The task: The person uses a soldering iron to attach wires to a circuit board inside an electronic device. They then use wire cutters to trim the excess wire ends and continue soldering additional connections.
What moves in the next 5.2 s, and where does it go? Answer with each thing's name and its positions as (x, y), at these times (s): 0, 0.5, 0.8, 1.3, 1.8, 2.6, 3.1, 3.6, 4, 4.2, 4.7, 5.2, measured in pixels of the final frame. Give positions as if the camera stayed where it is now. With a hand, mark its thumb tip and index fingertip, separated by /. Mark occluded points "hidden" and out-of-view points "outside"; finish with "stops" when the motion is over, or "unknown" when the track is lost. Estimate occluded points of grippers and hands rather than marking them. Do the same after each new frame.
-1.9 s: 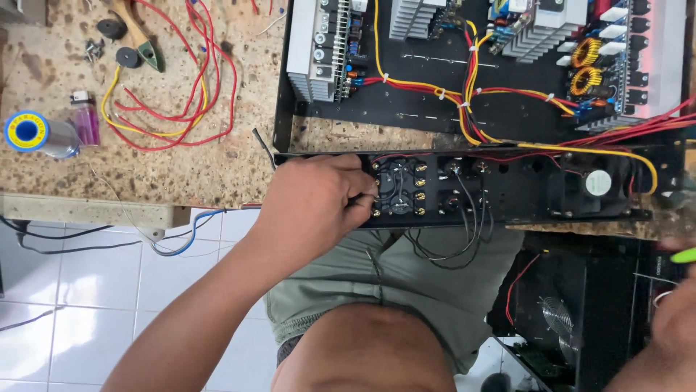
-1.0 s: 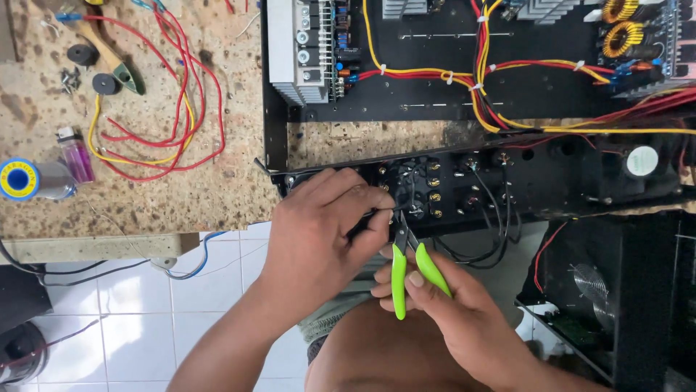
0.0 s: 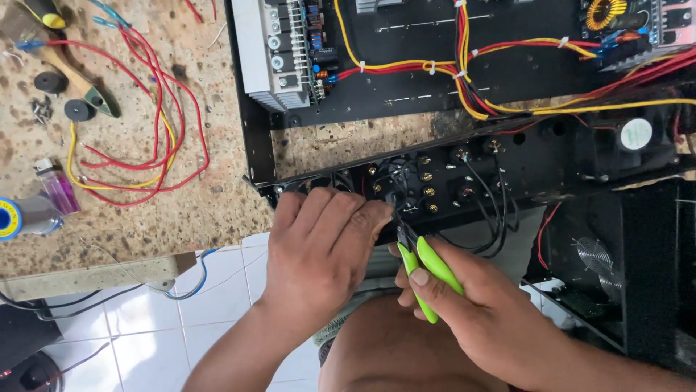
green-handled wire cutters: (418, 259) (418, 261) (419, 252) (428, 300) (522, 270) (540, 291) (529, 284) (521, 280) (511, 261) (509, 257) (508, 254) (556, 286)
short black wire piece: (263, 187) (270, 191) (262, 217) (248, 262) (155, 164) stops
left hand: (383, 205)/(382, 210) (390, 211)/(386, 213) (385, 221)/(376, 211) (253, 269)/(246, 261) (216, 164)/(214, 165) (403, 243)/(384, 219) (408, 224)/(417, 216) (420, 221)/(422, 201) (420, 223)/(412, 195) (419, 220)/(405, 208) (421, 211)/(413, 216) (388, 200)/(410, 204)
right hand: (417, 270)/(393, 265) (414, 275)/(401, 280) (414, 266)/(388, 262) (429, 314)/(404, 297) (515, 290)/(484, 249) (535, 303)/(505, 264) (523, 299)/(494, 261) (514, 295)/(487, 255) (503, 275)/(482, 237) (500, 270)/(479, 235) (498, 268)/(481, 234) (539, 288)/(524, 256)

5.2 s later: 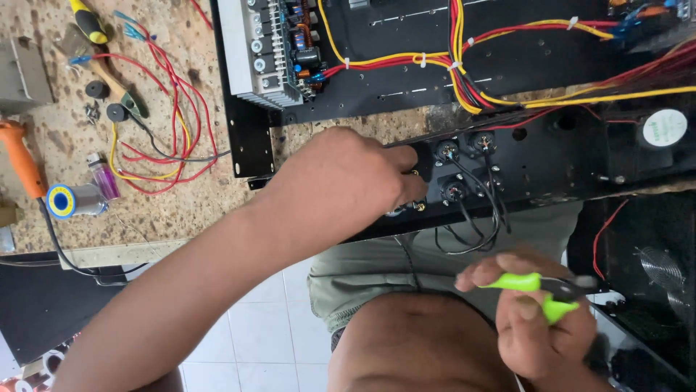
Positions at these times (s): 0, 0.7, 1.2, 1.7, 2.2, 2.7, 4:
green-handled wire cutters: (542, 292) (561, 236) (554, 239) (559, 233) stops
left hand: (368, 192)/(392, 197) (356, 167)/(378, 196) (363, 163)/(380, 181) (390, 175)/(383, 181) (376, 161)/(392, 162) (389, 166)/(396, 173) (405, 156)/(395, 166)
right hand: (520, 292)/(511, 257) (508, 224)/(547, 204) (504, 224)/(540, 204) (504, 218)/(544, 200) (505, 220)/(540, 199) stops

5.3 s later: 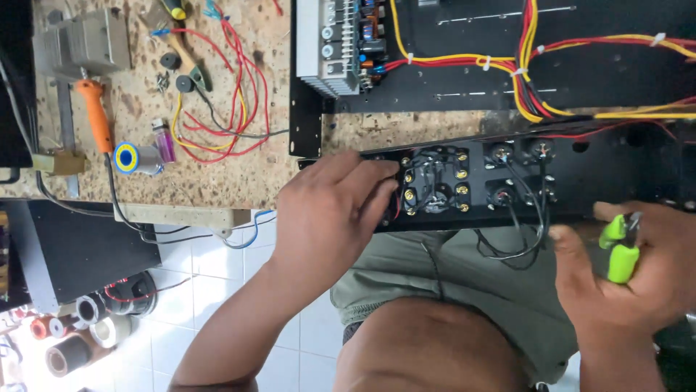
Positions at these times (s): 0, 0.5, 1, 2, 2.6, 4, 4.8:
green-handled wire cutters: (622, 244) (655, 245) (640, 242) (552, 197) (535, 188) (533, 179) outside
left hand: (393, 180)/(394, 173) (396, 169)/(401, 175) (400, 197)/(421, 196) (419, 195)/(437, 185) (418, 186)/(433, 172) (409, 180)/(416, 177) (408, 180)/(421, 177)
right hand: (556, 224)/(599, 217) (563, 223)/(608, 217) (548, 228)/(608, 214) (504, 223)/(489, 174) (509, 226)/(471, 158) (490, 199)/(458, 152) (545, 156)/(540, 128)

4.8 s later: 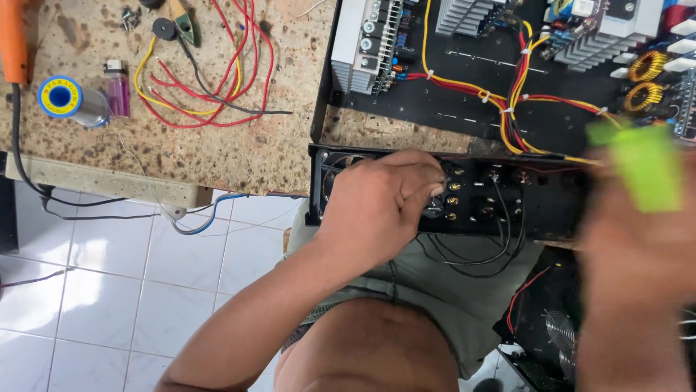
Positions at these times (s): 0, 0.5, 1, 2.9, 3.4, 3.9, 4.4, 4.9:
green-handled wire cutters: (636, 158) (631, 232) (506, 216) hidden hidden hidden hidden hidden
orange-handled soldering iron: (11, 16) (11, 16) (11, 16) (11, 16) outside outside (357, 333) (406, 340)
left hand: (434, 182)/(442, 181) (444, 187)/(450, 190) (444, 188)/(448, 190) outside/(11, 134) (18, 43)/(9, 55) outside outside/(319, 357) (238, 243)/(251, 242)
right hand: (540, 180)/(542, 158) (618, 218)/(633, 176) (519, 221)/(492, 166) unknown

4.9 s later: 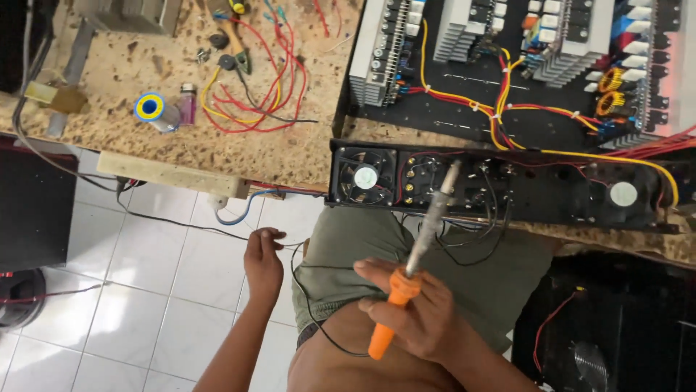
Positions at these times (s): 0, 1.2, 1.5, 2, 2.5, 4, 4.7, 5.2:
orange-handled soldering iron: (405, 285) (485, 306) (463, 298) (530, 291) (593, 293) (525, 254) stops
thin solder wire strand: (289, 245) (391, 301) (396, 306) (421, 279) (397, 191) (416, 169) (419, 165) (421, 168)
left hand: (265, 234)/(276, 235) (236, 262)/(240, 251) (327, 304)/(331, 272) (399, 279)/(405, 279) (378, 198)/(377, 193) (397, 175)/(400, 174) (406, 170)/(406, 170) (410, 173)/(411, 170)
right hand: (373, 308)/(371, 307) (457, 357)/(451, 341) (451, 371)/(425, 333) (502, 334)/(491, 339) (576, 301)/(670, 306) (571, 273)/(553, 259) stops

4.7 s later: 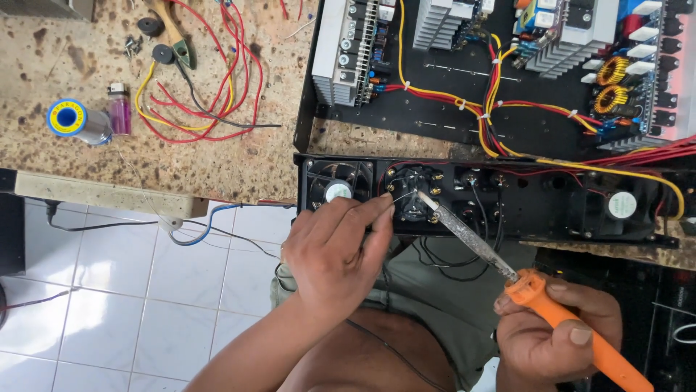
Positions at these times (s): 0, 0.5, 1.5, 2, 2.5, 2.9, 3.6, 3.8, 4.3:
orange-handled soldering iron: (524, 286) (523, 288) (525, 290) (545, 300) (583, 310) (609, 316) (601, 312) (597, 310) (591, 310)
thin solder wire strand: (402, 197) (405, 199) (412, 196) (381, 265) (385, 268) hidden hidden hidden hidden
left hand: (387, 202)/(387, 202) (392, 205)/(393, 201) (403, 200)/(404, 198) (387, 292)/(393, 285) (389, 305)/(396, 291) (391, 192)/(401, 179) (396, 192)/(409, 203) (401, 202)/(409, 202) (396, 199)/(390, 203)
right hand: (579, 321)/(552, 285) (578, 321)/(553, 285) (581, 325)/(553, 289) (569, 299)/(602, 339) (637, 356)/(610, 314) (627, 372)/(589, 324) (617, 369)/(578, 321) (615, 362)/(572, 322) (630, 359)/(577, 314)

